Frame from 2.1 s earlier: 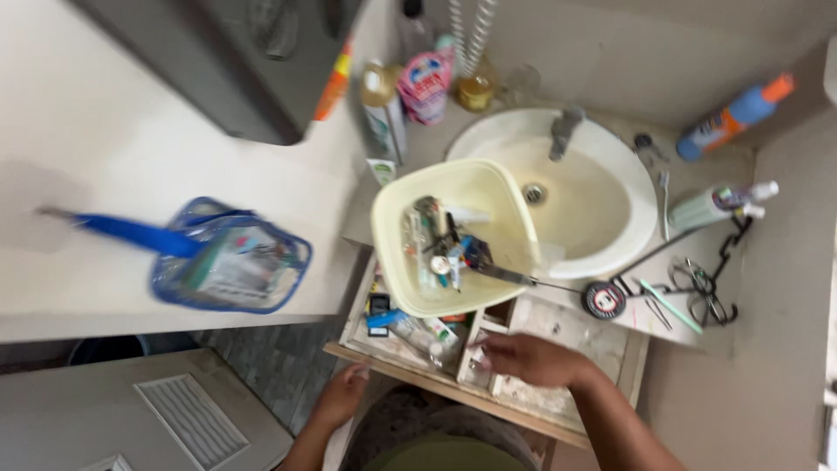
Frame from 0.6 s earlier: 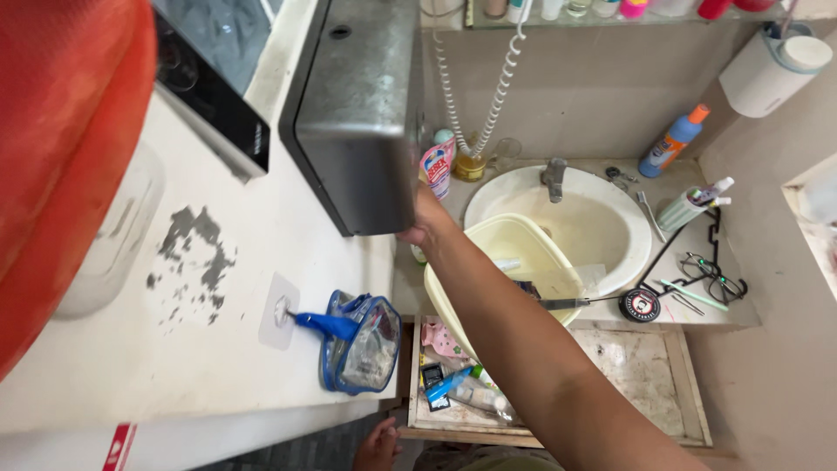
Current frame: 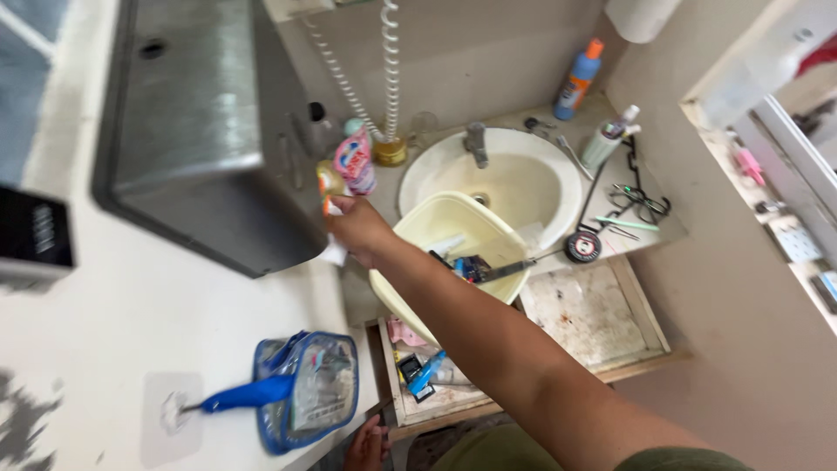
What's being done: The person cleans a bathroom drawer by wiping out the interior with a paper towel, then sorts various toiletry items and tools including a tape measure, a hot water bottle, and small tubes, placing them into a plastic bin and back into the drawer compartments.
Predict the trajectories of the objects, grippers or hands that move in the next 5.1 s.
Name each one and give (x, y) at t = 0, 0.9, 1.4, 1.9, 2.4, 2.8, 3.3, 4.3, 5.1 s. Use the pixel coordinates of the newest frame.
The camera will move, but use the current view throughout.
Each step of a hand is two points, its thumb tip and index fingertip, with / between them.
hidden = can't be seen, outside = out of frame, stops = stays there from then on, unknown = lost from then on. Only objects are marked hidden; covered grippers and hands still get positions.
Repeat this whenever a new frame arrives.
white paper towel: (335, 251) (610, 351) (625, 290) (552, 313) (548, 310) (546, 308) (543, 305) (557, 341) (565, 317)
left hand: (377, 423)/(378, 411) (608, 367)/(606, 357) (566, 411)/(551, 404) (527, 434)/(516, 444) (525, 429)/(513, 428) (523, 432)/(511, 426) (529, 420)/(517, 422) (534, 408)/(524, 407) (545, 403)/(533, 405)
right hand: (317, 217)/(307, 203) (646, 375)/(637, 339) (625, 301)/(633, 287) (567, 323)/(556, 303) (561, 297)/(558, 298) (565, 333)/(565, 333) (547, 322)/(548, 322) (561, 355)/(560, 354) (564, 330)/(560, 329)

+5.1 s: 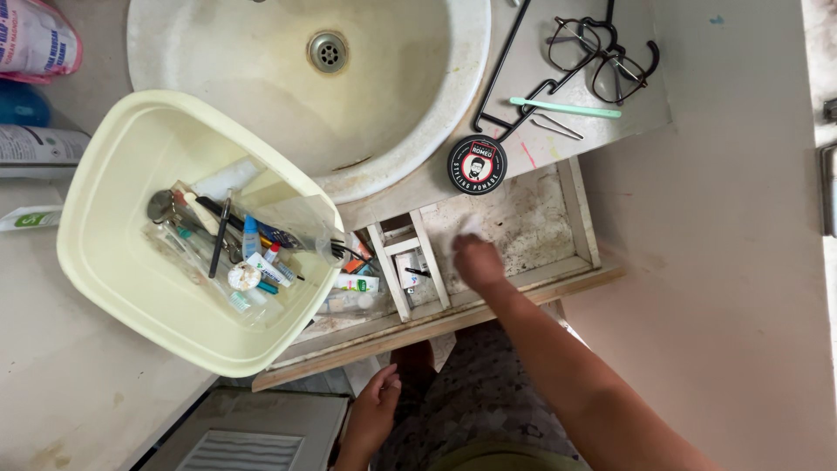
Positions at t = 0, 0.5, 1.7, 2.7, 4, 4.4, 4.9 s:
white paper towel: (468, 232) (499, 235) (550, 222) (549, 232) (570, 255) (541, 269) (486, 272)
right hand: (462, 253)/(457, 249) (497, 251)/(505, 243) (559, 232)/(557, 229) (557, 236)/(552, 225) (570, 276)/(571, 265) (551, 283)/(545, 278) (487, 293)/(482, 289)

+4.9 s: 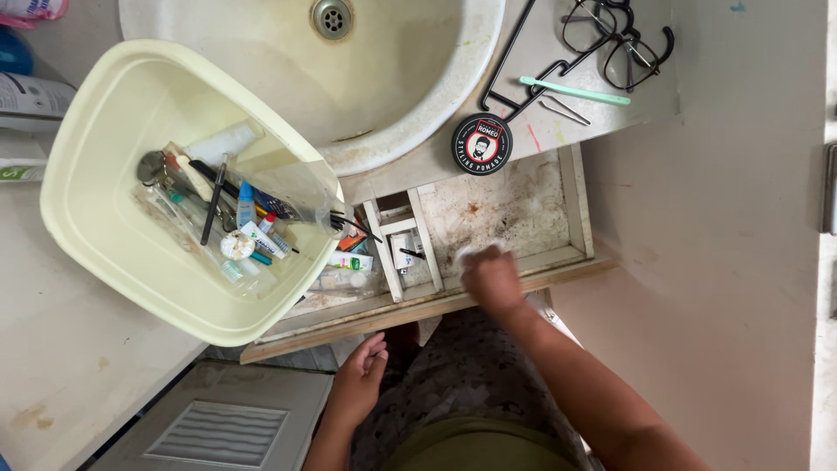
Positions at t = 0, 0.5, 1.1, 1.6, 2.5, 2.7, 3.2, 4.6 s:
white paper towel: (476, 253) (493, 212) (525, 216) (496, 214) (470, 242) (468, 241) (494, 218) outside
left hand: (385, 353)/(379, 335) (378, 358)/(373, 341) (372, 357)/(368, 341) (377, 358)/(373, 341) (382, 359)/(378, 342) (377, 359)/(373, 342) (382, 363)/(377, 347) outside
right hand: (475, 273)/(470, 270) (496, 228)/(494, 211) (526, 215)/(525, 208) (492, 219)/(498, 213) (479, 255)/(472, 250) (487, 254)/(475, 248) (490, 245)/(495, 222) outside

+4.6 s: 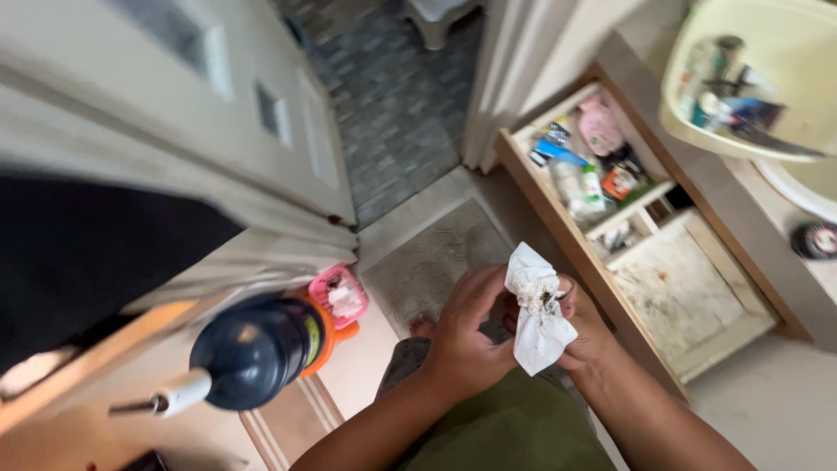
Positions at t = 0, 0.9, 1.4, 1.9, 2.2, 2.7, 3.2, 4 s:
white paper towel: (538, 307) (378, 317) hidden hidden hidden hidden hidden hidden
pale yellow plastic bin: (756, 79) (756, 79) (756, 79) (756, 79) (756, 79) (756, 79) (756, 79) (684, 110)
left hand: (539, 334)/(518, 267) (379, 317)/(371, 317) (383, 325)/(369, 312) (432, 292)/(439, 281) (463, 250)/(471, 241) (490, 213)/(495, 215) (552, 178)/(556, 185) (599, 137)/(599, 141)
right hand: (547, 309)/(526, 291) (538, 343)/(526, 352) (598, 379)/(606, 376) (544, 323)/(553, 329) (559, 253)/(559, 252) (596, 229)/(610, 211) (572, 292)/(562, 303) (561, 347)/(552, 356)

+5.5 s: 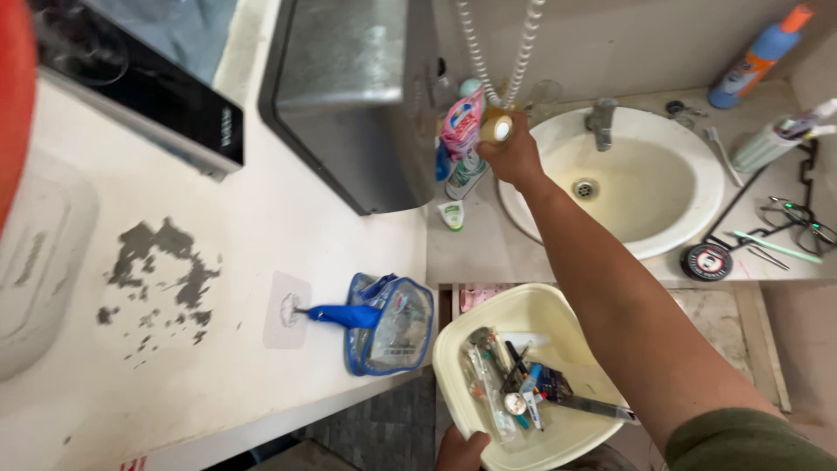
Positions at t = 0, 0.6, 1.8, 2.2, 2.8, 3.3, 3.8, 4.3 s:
pale yellow plastic bin: (523, 377) (504, 369) (523, 263) (533, 247) stops
spray can with gold cap: (476, 157) (450, 151) (439, 174) stops
left hand: (483, 434)/(488, 411) (475, 422)/(479, 404) (534, 321)/(517, 304) (576, 313)/(569, 306) (545, 436)/(530, 427) (554, 428)/(547, 420) (500, 426)/(492, 421) (484, 458)/(472, 459)
right hand: (477, 146)/(503, 115) (451, 156)/(467, 117) (781, 411)/(780, 398) outside outside outside (645, 395)/(642, 370) (622, 363)/(624, 347)

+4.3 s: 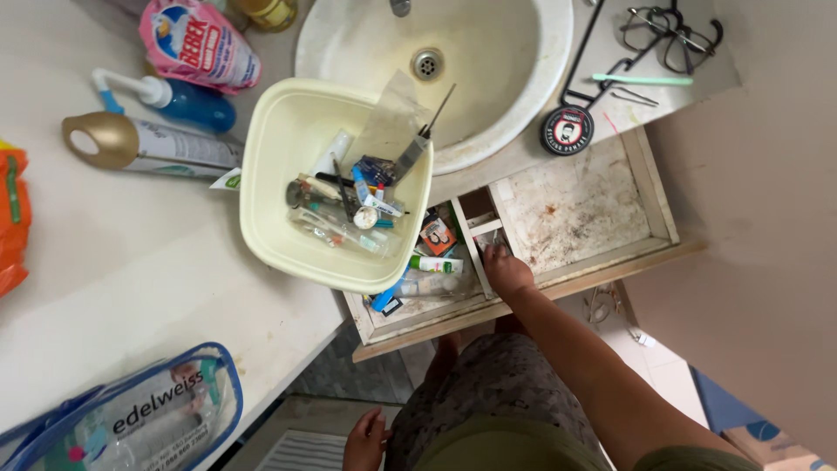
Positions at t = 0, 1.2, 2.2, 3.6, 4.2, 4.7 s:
small white box: (489, 243) (477, 284) (431, 328) hidden hidden hidden
small black stick: hidden (518, 293) (515, 273) hidden hidden hidden
metal nail clipper: hidden hidden (495, 284) (497, 274) (493, 329) (510, 353)
left hand: (381, 410)/(378, 408) (470, 323)/(484, 304) (432, 352)/(442, 339) (468, 379)/(454, 364) (490, 354)/(461, 313) (512, 364)/(519, 340)
right hand: (494, 264)/(494, 244) (510, 341)/(507, 317) (513, 290)/(514, 279) (509, 270)/(510, 264) (515, 331)/(505, 326) (525, 370)/(528, 374)

